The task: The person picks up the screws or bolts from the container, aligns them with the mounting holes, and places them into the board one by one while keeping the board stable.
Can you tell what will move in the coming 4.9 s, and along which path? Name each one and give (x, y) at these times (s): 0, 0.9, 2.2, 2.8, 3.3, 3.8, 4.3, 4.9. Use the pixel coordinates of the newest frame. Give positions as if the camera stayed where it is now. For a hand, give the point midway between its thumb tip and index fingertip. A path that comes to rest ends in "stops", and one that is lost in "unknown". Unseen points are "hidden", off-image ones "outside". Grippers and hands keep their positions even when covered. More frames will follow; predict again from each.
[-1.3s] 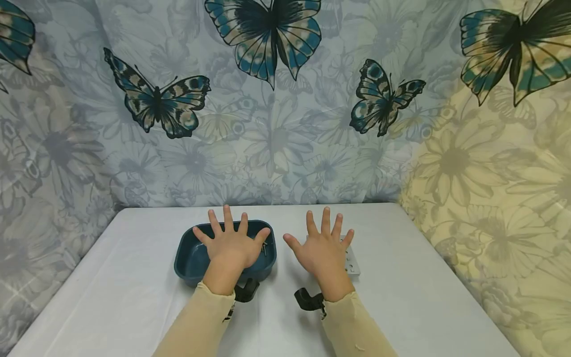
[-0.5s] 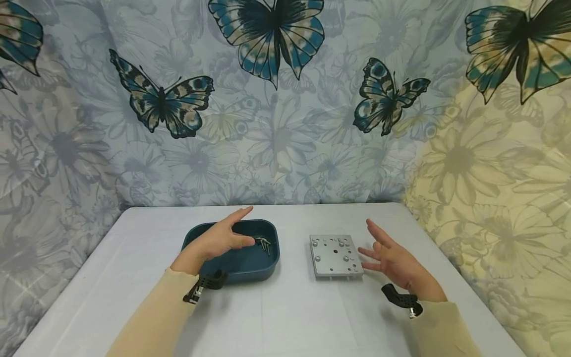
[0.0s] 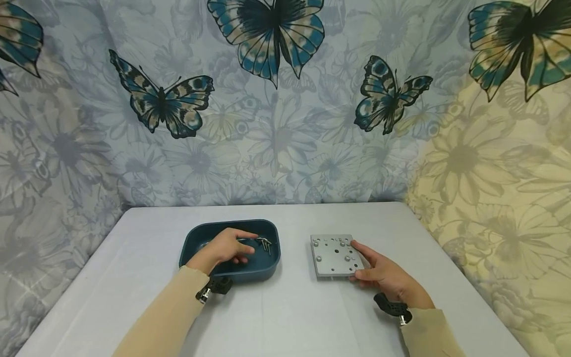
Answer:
black bolt: hidden hidden hidden (253, 237) (248, 223) (268, 225) (301, 239) (321, 259)
left hand: (264, 245) (269, 247) (262, 247) (257, 234) (256, 220) (276, 222) (309, 234) (331, 254)

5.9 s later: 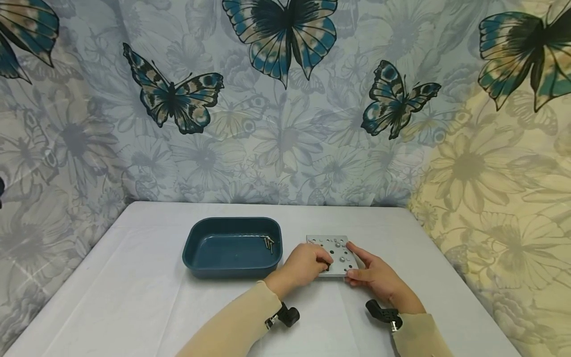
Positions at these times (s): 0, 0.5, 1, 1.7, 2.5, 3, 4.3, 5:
silver screw: hidden hidden hidden hidden hidden (265, 247) (274, 233) (312, 241)
left hand: (339, 265) (334, 249) (275, 222) (275, 245) (274, 250) (275, 253) (283, 232) (320, 240)

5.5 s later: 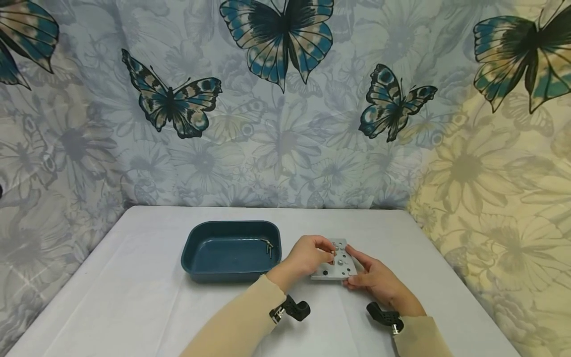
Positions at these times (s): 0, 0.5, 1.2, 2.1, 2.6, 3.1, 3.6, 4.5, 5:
silver screw: (334, 255) (340, 265) (342, 269) stops
left hand: (343, 254) (350, 262) (353, 266) (322, 223) (272, 231) (274, 251) (274, 252) (274, 257) (272, 258)

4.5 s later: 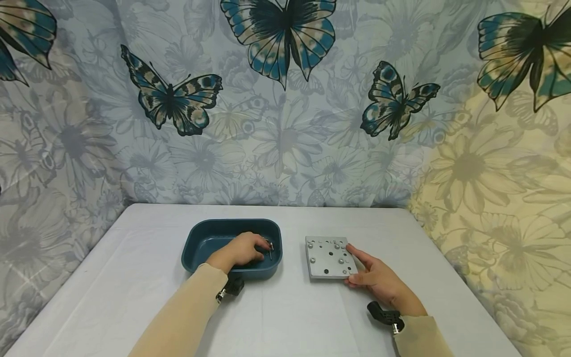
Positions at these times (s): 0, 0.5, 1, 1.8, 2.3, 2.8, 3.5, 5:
silver screw: (266, 249) (266, 250) (267, 246) (267, 234) (283, 234) (318, 247) (344, 260) (349, 266)
left hand: (274, 256) (273, 256) (273, 248) (275, 233) (292, 230) (328, 247) (354, 259) (359, 263)

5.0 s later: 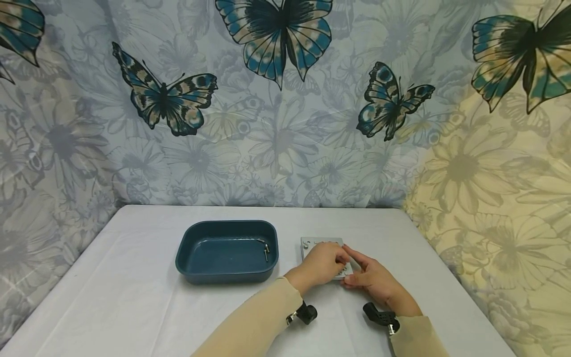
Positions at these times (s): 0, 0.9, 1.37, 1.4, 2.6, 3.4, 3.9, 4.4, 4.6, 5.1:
silver screw: hidden hidden hidden hidden (264, 253) (263, 251) (262, 244) (261, 240) (261, 239) (283, 235)
left hand: (355, 264) (286, 228) (273, 252) (272, 253) (273, 263) (273, 257) (269, 246) (271, 241) (271, 238) (292, 232)

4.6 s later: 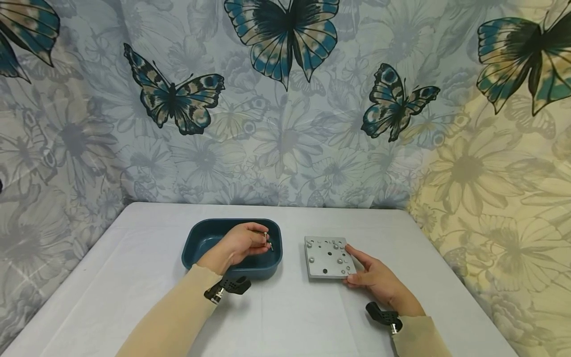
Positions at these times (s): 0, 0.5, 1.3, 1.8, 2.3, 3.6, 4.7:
silver screw: (266, 237) (287, 234) (335, 244) (339, 245) stops
left hand: (275, 237) (296, 231) (344, 242) (348, 243) (352, 247) (289, 227) (282, 253)

